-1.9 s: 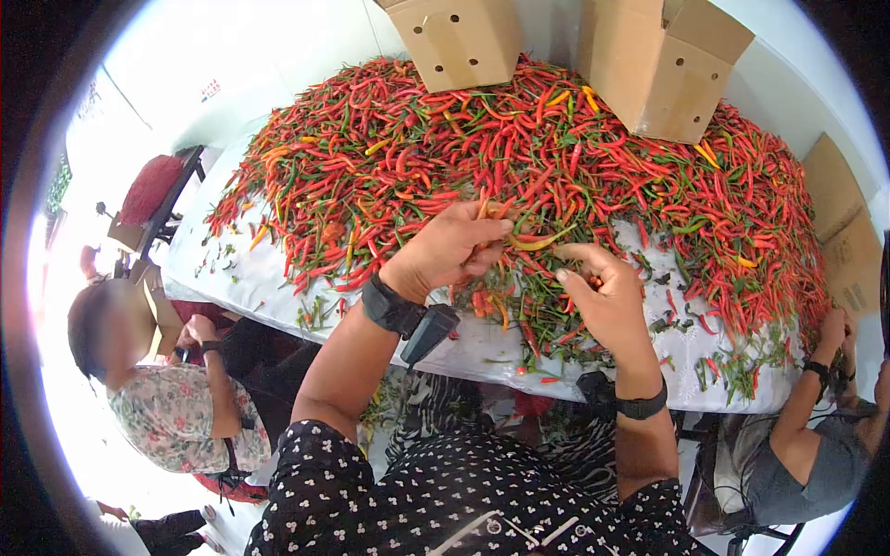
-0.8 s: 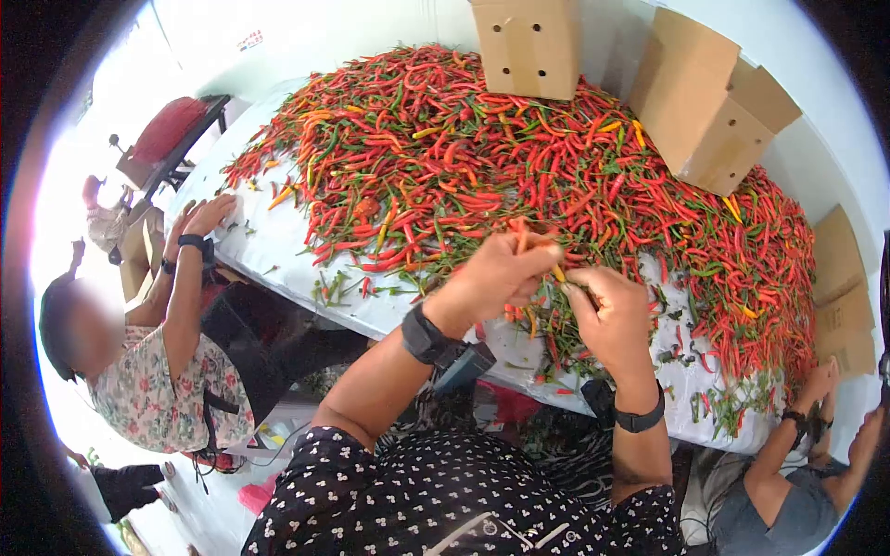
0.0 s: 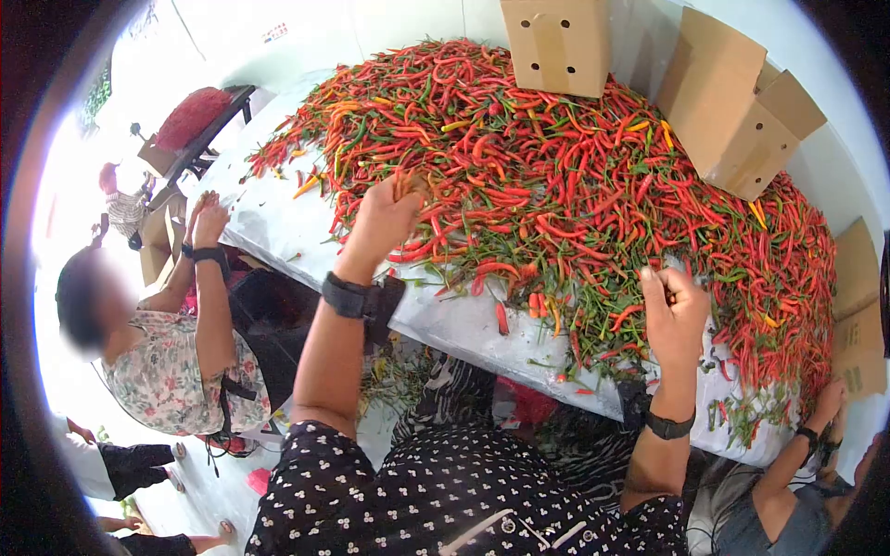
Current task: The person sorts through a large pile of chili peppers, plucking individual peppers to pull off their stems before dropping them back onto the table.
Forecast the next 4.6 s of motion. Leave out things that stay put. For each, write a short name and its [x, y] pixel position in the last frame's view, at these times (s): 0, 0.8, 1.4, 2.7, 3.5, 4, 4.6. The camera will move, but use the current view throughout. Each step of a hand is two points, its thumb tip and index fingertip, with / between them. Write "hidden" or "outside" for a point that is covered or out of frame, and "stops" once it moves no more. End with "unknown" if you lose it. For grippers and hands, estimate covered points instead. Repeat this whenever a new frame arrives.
bunch of orange and yellow chili peppers: [405, 186] [539, 216] [576, 262] [498, 226] [532, 212] [538, 225] [540, 218]
handful of red and orange chili peppers: hidden [630, 308] [627, 316] hidden [619, 337] [630, 325] [627, 322]
left hand: [418, 194]/[423, 198] [566, 224]/[550, 231] [606, 268]/[593, 269] [516, 202]/[519, 197] [534, 232]/[528, 219] [531, 239]/[517, 230] [536, 236]/[516, 225]
right hand: [648, 273]/[654, 295] [603, 298]/[604, 292] [600, 308]/[603, 304] [580, 424]/[580, 413] [585, 339]/[584, 341] [599, 320]/[598, 325] [597, 318]/[595, 318]

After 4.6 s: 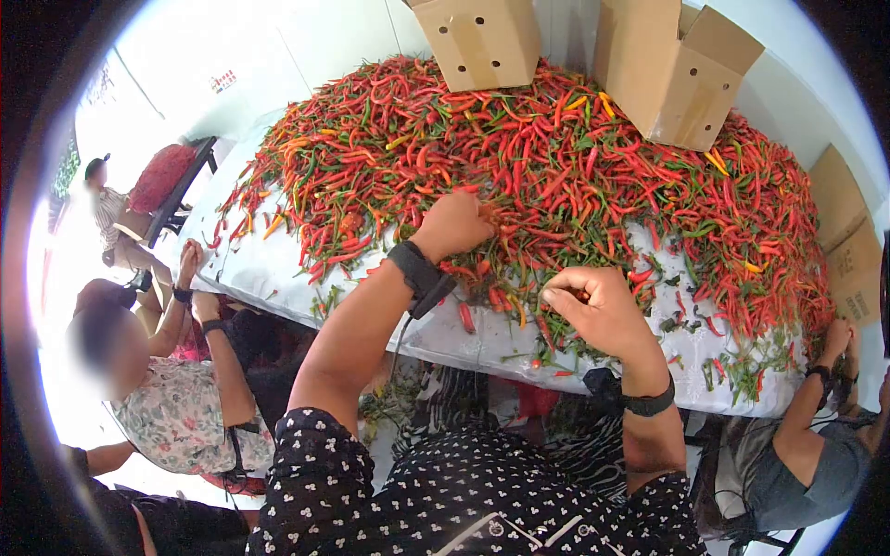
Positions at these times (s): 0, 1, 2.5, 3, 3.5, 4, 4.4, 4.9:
bunch of orange and yellow chili peppers: [488, 213] [544, 232] outside hidden hidden hidden hidden hidden
handful of red and orange chili peppers: [581, 295] [603, 277] hidden hidden [569, 320] [615, 272] [601, 275] [589, 269]
left hand: [487, 230]/[468, 224] [568, 248]/[566, 246] outside [457, 136]/[454, 122] [424, 239]/[430, 220] [422, 193]/[425, 184] [519, 221]/[519, 210] [548, 282]/[550, 275]
right hand: [548, 297]/[549, 298] [571, 270]/[572, 270] [579, 271]/[582, 295] [522, 384]/[518, 371] [536, 338]/[532, 328] [615, 235]/[584, 244] [606, 236]/[579, 238] [565, 269]/[568, 264]

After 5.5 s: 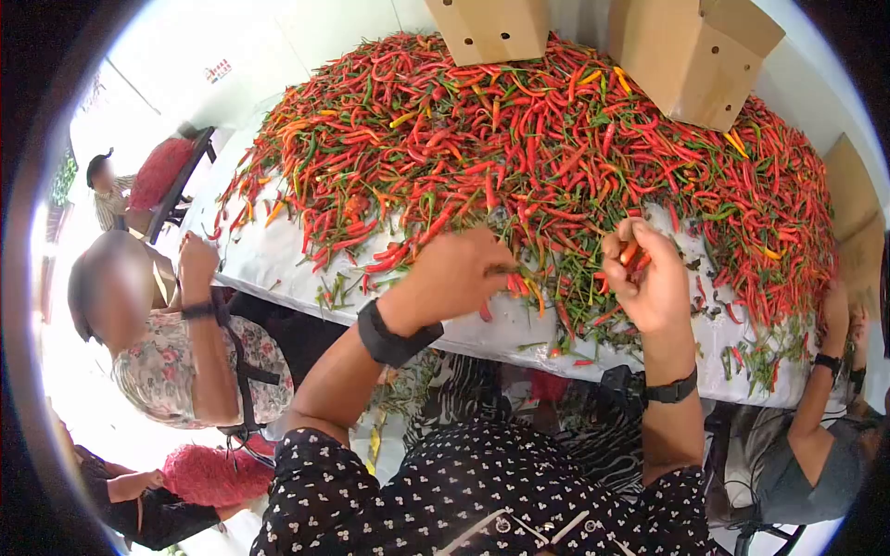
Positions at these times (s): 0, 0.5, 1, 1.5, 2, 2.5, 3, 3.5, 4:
handful of red and orange chili peppers: [633, 257] [601, 277] [596, 269] [612, 259] [595, 261] [595, 266] [609, 242] [609, 261] [614, 256]
yellow chili pepper: [537, 293] [537, 293] [537, 293] [537, 293] [537, 293] [537, 293] [537, 293] [566, 261] [594, 229]
left hand: [496, 281]/[507, 265] [523, 248]/[530, 236] [576, 237]/[581, 237] [520, 298]/[533, 288] [554, 244]/[554, 246] [560, 235]/[554, 239] [531, 264]/[517, 275] [528, 284]/[531, 269] [575, 249]/[578, 232]
right hand: [643, 223]/[626, 231] [595, 242]/[587, 250] [588, 241]/[583, 239] [625, 223]/[605, 232] [569, 254]/[563, 251] [572, 265]/[561, 266] [604, 239]/[593, 243] [602, 242]/[587, 248] [586, 240]/[580, 241]

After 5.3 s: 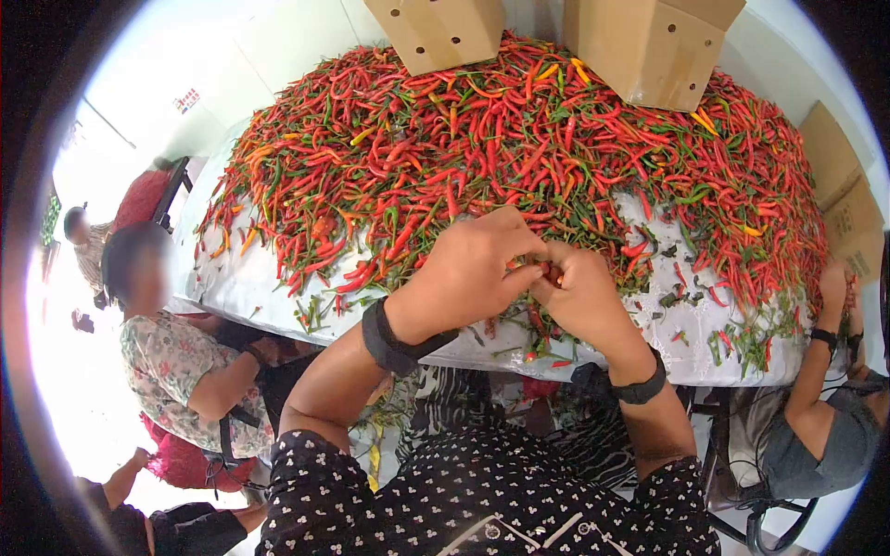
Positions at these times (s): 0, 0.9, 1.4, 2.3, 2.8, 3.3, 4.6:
handful of red and orange chili peppers: [551, 271] [558, 244] [591, 245] [573, 275] hidden hidden hidden
left hand: [531, 270]/[538, 251] [488, 220]/[493, 225] [548, 217]/[589, 207] [576, 239]/[580, 240] unknown
right hand: [525, 278]/[529, 261] [542, 262]/[536, 258] [617, 211]/[585, 212] [586, 258]/[567, 220] [648, 203]/[618, 198] [647, 188]/[619, 192] [603, 202]/[593, 201]

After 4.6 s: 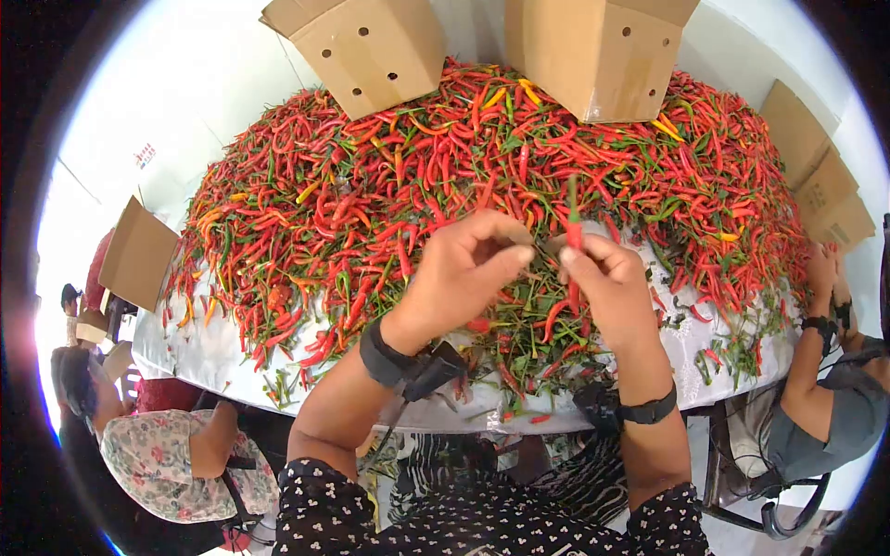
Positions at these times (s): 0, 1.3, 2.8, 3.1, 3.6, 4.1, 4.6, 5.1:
handful of red chili peppers: [574, 257] [582, 268] [542, 280] [546, 306] [542, 291] [565, 282] [564, 284] [547, 307]
slender red chili pepper: hidden hidden hidden hidden hidden [500, 291] [500, 291] [528, 259]
left hand: [527, 259]/[529, 245] [470, 285]/[465, 251] [464, 267]/[458, 250] [478, 242]/[477, 233] [508, 263]/[508, 263] [492, 286]/[496, 268] [481, 283]/[487, 262] [511, 269]/[514, 258]
right hand: [569, 251]/[557, 248] [584, 240]/[568, 242] [545, 230]/[533, 245] [538, 254]/[532, 257] [542, 236]/[534, 240] [565, 236]/[548, 234] [574, 253]/[563, 239] [538, 264]/[532, 263]

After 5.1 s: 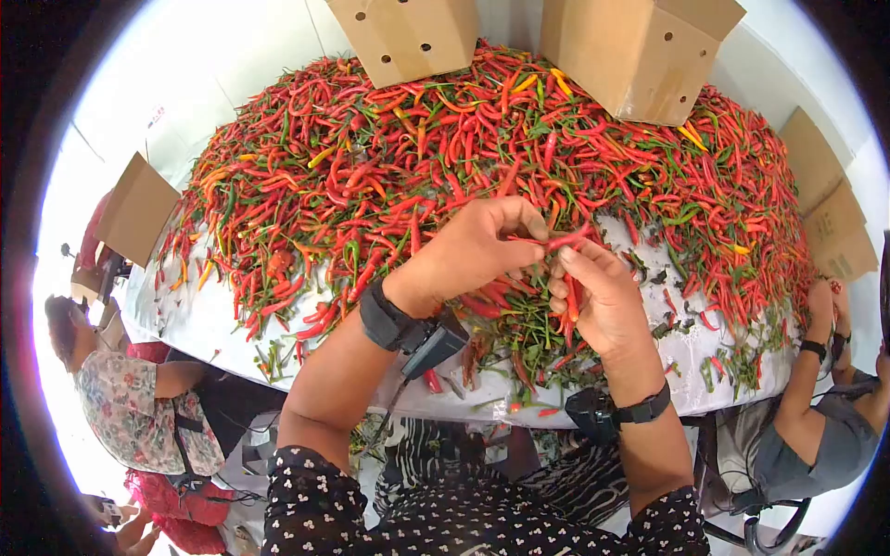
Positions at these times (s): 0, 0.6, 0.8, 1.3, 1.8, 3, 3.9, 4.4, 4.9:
handful of red chili peppers: [572, 295] [589, 286] [598, 273] [605, 267] [575, 280] [579, 260] [574, 289] [582, 306] [607, 274]
plump red chili pepper: hidden hidden hidden hidden hidden hidden [548, 292] [544, 243] hidden
slender red chili pepper: [566, 240] [583, 242] [589, 246] [598, 243] hidden hidden hidden hidden hidden
left hand: [538, 252]/[542, 242] [552, 261]/[545, 239] [546, 247]/[537, 232] [547, 248]/[548, 251] [561, 268]/[558, 262] [571, 287]/[563, 252] [555, 250]/[560, 241] [534, 214]/[545, 195] [501, 214]/[503, 212]
right hand: [567, 250]/[560, 248] [587, 241]/[588, 234] [581, 244]/[583, 239] [599, 237]/[590, 247] [548, 277]/[546, 288] [601, 225]/[586, 229] [568, 253]/[558, 255] [556, 270]/[553, 269] [616, 224]/[596, 241]

